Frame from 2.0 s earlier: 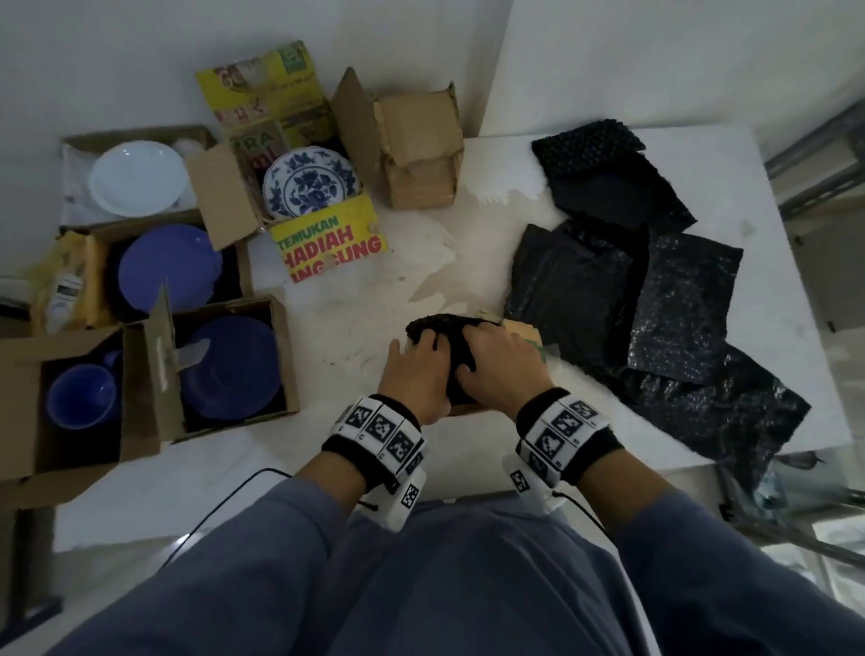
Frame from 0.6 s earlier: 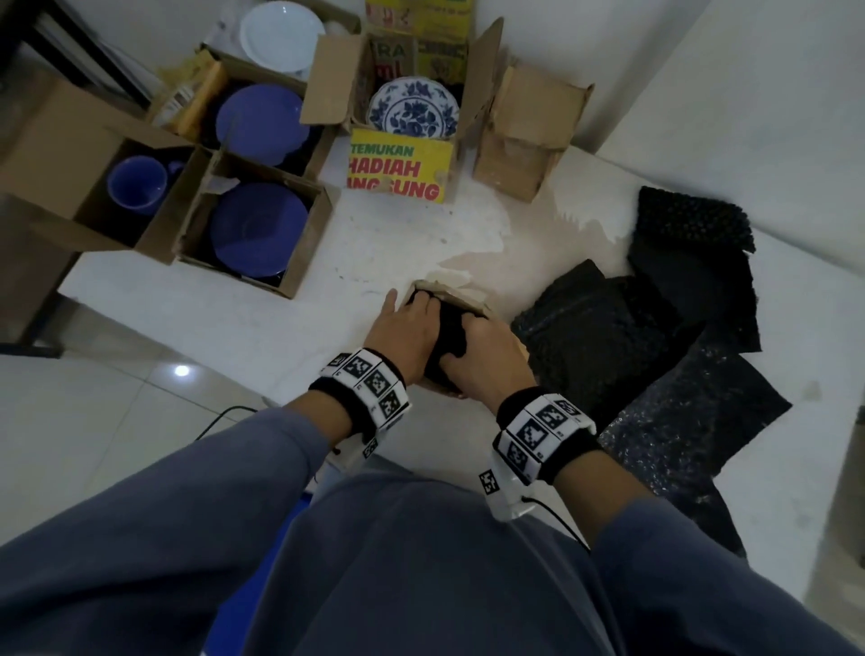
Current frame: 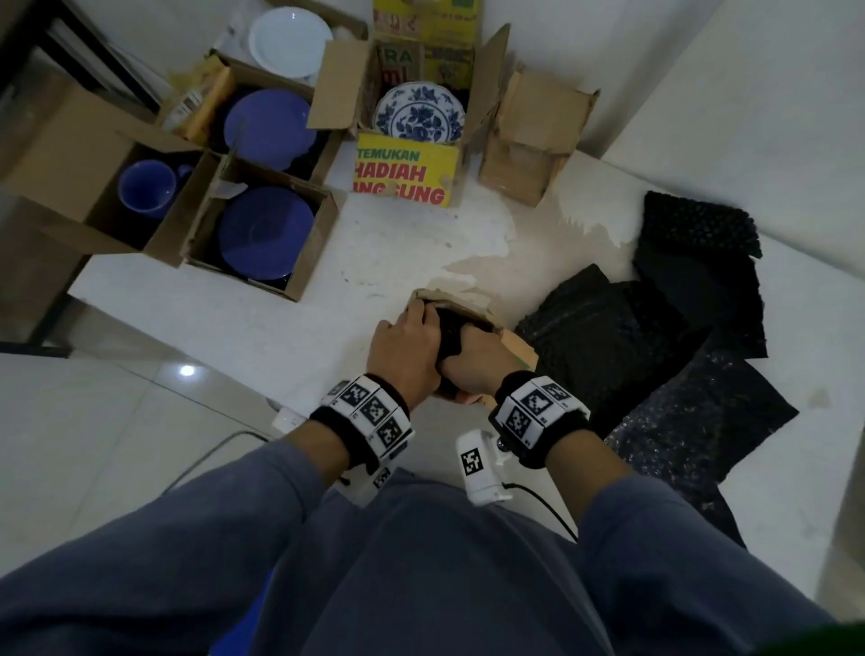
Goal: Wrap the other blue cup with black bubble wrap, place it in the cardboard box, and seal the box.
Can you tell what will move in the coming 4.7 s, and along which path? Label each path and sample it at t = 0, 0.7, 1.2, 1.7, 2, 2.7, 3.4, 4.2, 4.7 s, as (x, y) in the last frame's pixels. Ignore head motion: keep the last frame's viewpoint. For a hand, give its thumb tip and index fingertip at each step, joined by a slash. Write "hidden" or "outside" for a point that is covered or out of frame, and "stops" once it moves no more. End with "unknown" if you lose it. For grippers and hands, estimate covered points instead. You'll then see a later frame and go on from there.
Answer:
small cardboard box with green tape: (464, 346) (462, 344) (449, 348) (448, 355) (463, 341) (462, 340) (422, 353) stops
black bubble-wrapped cup bundle: (451, 338) (448, 338) (448, 349) (442, 356) (459, 366) (455, 360) hidden hidden hidden
left hand: (427, 360)/(431, 310) (424, 344)/(434, 338) (419, 329)/(431, 305) (418, 317)/(427, 305) (437, 349)/(458, 329) (433, 345)/(449, 333) (405, 405)/(397, 393) stops
right hand: (447, 359)/(450, 362) (454, 358)/(452, 354) (476, 349)/(470, 335) (478, 357)/(505, 364) (481, 327)/(494, 317) (505, 309)/(524, 293) (419, 404)/(442, 363) (411, 408)/(441, 343) (414, 411)/(442, 343)

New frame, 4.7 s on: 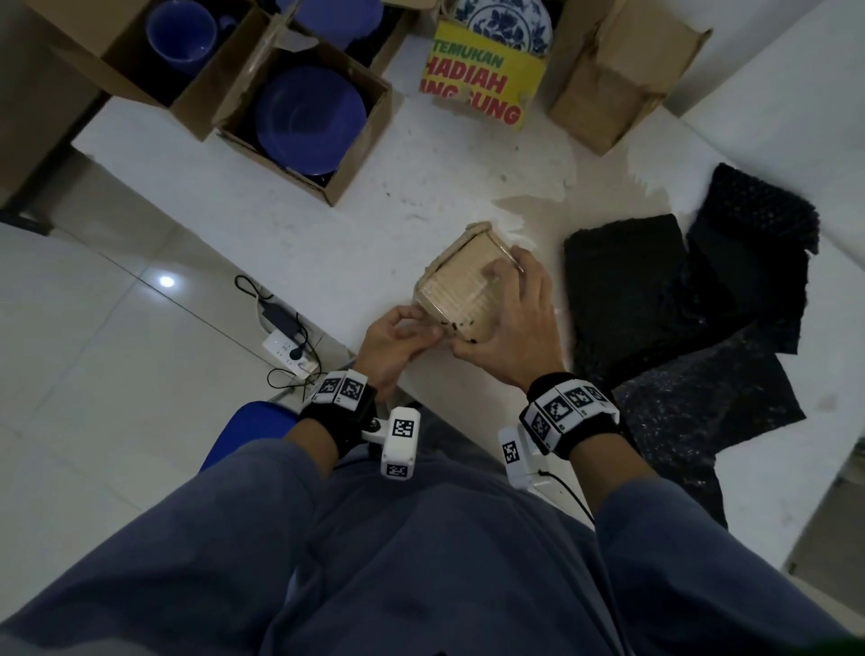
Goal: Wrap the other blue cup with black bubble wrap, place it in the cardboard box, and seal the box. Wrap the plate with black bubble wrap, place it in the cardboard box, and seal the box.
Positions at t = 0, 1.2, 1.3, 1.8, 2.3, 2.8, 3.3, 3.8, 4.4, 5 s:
small cardboard box with green tape: (466, 287) (485, 264) (487, 263) (516, 253) (746, 143) (732, 136) (710, 119) (695, 110) stops
closed brown cardboard box: (630, 72) (630, 72) (630, 72) (630, 72) (630, 72) (635, 51) (618, 68) (626, 43) (623, 53) (623, 53)
yellow printed cardboard box: (489, 47) (489, 47) (489, 47) (489, 47) (489, 47) (489, 47) (489, 47) (489, 47) (500, 8) (498, 249)
blue and white floral plate: (501, 23) (501, 23) (501, 23) (501, 23) (501, 23) (501, 23) (501, 23) (501, 23) (508, 15) (496, 239)
left hand: (442, 332)/(426, 320) (480, 309)/(491, 224) (475, 316)/(495, 221) (494, 306)/(498, 195) (710, 190)/(707, 97) (658, 120)/(715, 56) (596, 96)/(644, 82) (618, 86)/(654, 72) (498, 70)/(507, 59) (450, 296)/(465, 297)
right hand: (449, 340)/(490, 275) (470, 314)/(490, 250) (466, 318)/(489, 248) (512, 282)/(545, 245) (736, 159)/(771, 156) (769, 166)/(764, 152) (663, 165)/(717, 130) (663, 158)/(703, 119) (544, 331)/(541, 313) (478, 282)/(476, 260)

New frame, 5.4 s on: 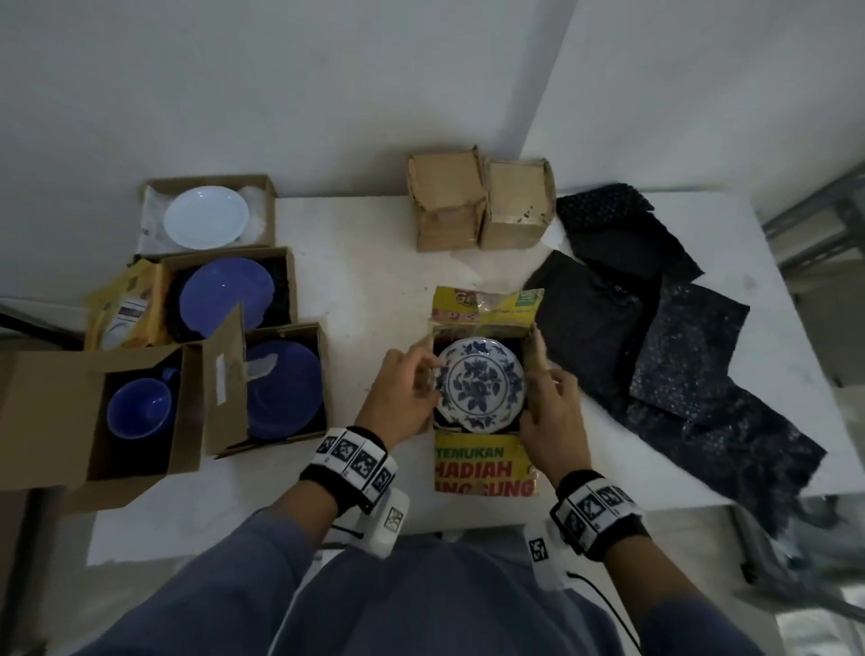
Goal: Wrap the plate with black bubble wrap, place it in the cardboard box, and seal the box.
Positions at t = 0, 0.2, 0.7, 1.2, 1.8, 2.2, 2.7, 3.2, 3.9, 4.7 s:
black bubble wrap sheet with folded end: (623, 235) (623, 235) (623, 235) (623, 235) (623, 235) (635, 235) (658, 235) (698, 234) (486, 367) (468, 368)
shiny black bubble wrap sheet: (688, 348) (688, 348) (688, 348) (689, 356) (691, 370) stops
left hand: (442, 388)/(443, 365) (433, 394)/(433, 371) (429, 387)/(427, 384) unknown
right hand: (531, 415)/(526, 378) (520, 396)/(515, 364) (598, 379)/(603, 350) unknown

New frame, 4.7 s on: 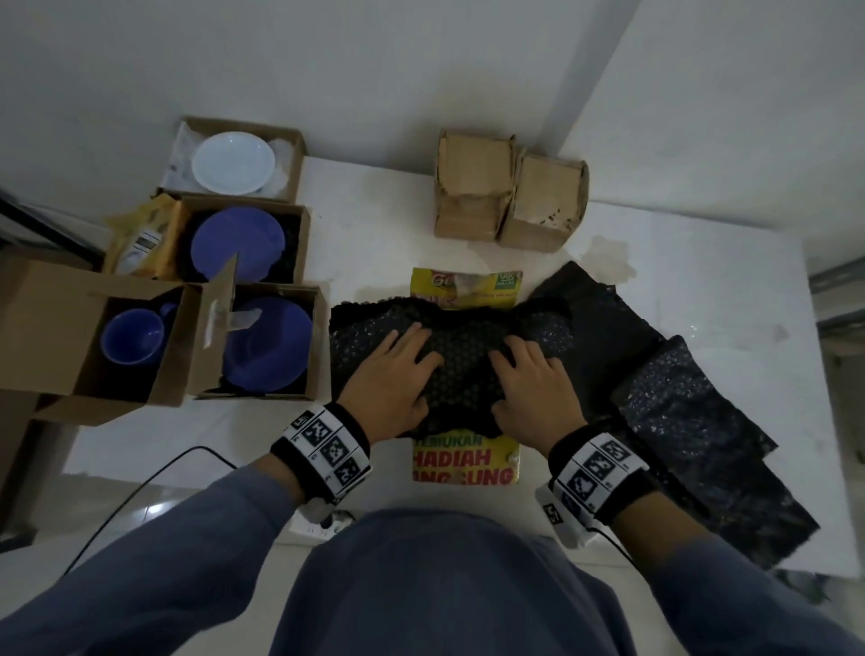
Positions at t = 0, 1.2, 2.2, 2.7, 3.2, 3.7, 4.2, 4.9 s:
yellow printed cardboard box: (465, 406) (465, 406) (465, 406) (465, 406) (465, 406) (465, 406) (461, 379) (463, 377)
left hand: (417, 400)/(432, 364) (448, 376)/(459, 330) (451, 385)/(466, 327) (446, 381)/(465, 332) (439, 390)/(456, 332) (439, 386)/(452, 331) (438, 369)/(438, 344) (435, 382)/(444, 343)
right hand: (501, 408)/(500, 359) (482, 363)/(476, 345) (475, 373)/(463, 331) (480, 357)/(470, 335) (471, 371)/(451, 325) (470, 376)/(456, 327) (469, 351)/(468, 342) (472, 368)/(455, 328)

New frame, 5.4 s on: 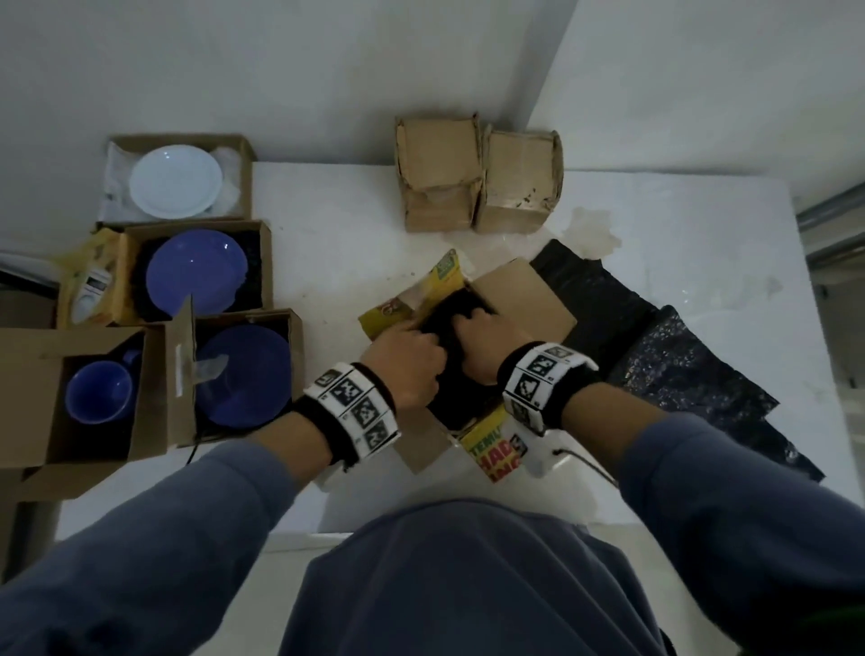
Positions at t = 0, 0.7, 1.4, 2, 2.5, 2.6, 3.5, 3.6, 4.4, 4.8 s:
yellow printed cardboard box: (457, 363) (456, 351) (458, 355) (458, 355) (458, 355) (458, 355) (458, 355) (458, 355) (458, 360) (481, 381)
black bubble wrap sheet with folded end: (456, 354) (455, 338) (463, 339) (460, 336) (460, 334) (459, 333) (461, 333) (462, 334) (452, 354) (478, 369)
left hand: (435, 372)/(426, 380) (435, 411)/(429, 425) (450, 351)/(454, 330) (445, 351)/(447, 317) (449, 347)/(448, 311) (450, 344)/(448, 310) (457, 349)/(451, 307) (457, 353)/(451, 308) (463, 436)/(462, 413) (418, 392)/(430, 390)
right hand: (462, 352)/(457, 326) (435, 358)/(430, 321) (455, 366)/(468, 340) (459, 362)/(481, 327) (457, 357)/(478, 324) (456, 359)/(477, 329) (455, 357)/(481, 323) (459, 351)/(479, 321) (479, 381)/(485, 376) (475, 435)/(470, 436)

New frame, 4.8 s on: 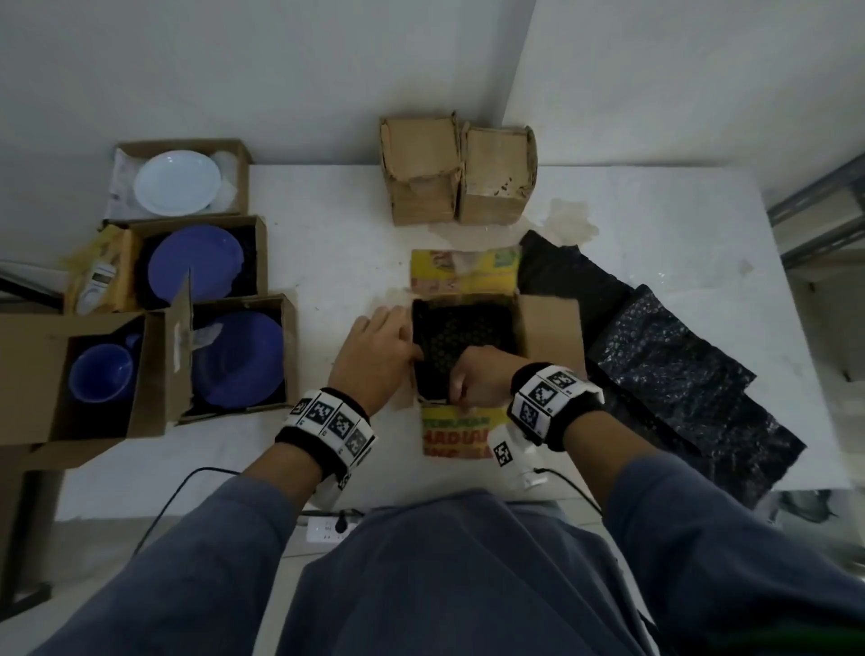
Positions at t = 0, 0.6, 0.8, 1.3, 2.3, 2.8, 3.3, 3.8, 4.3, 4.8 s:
yellow printed cardboard box: (465, 352) (460, 401) (459, 399) (454, 392) (453, 388) (453, 388) (453, 388) (453, 388) (458, 390) (466, 358)
black bubble wrap sheet with folded end: (462, 341) (457, 392) (455, 381) (448, 373) (446, 366) (452, 365) (448, 373) (448, 377) (451, 393) (453, 356)
left hand: (405, 364)/(416, 361) (452, 409)/(454, 405) (460, 416)/(438, 369) (450, 400)/(420, 363) (451, 406)/(417, 363) (447, 395)/(432, 359) (458, 404)/(440, 351) (443, 394)/(418, 364) (417, 362)/(434, 344) (410, 374)/(408, 370)
right hand: (460, 404)/(456, 406) (473, 397)/(464, 381) (468, 396)/(460, 362) (459, 405)/(460, 360) (456, 382)/(462, 344) (460, 390)/(461, 351) (460, 384)/(454, 351) (456, 397)/(459, 347) (470, 385)/(466, 360) (446, 355)/(428, 331)

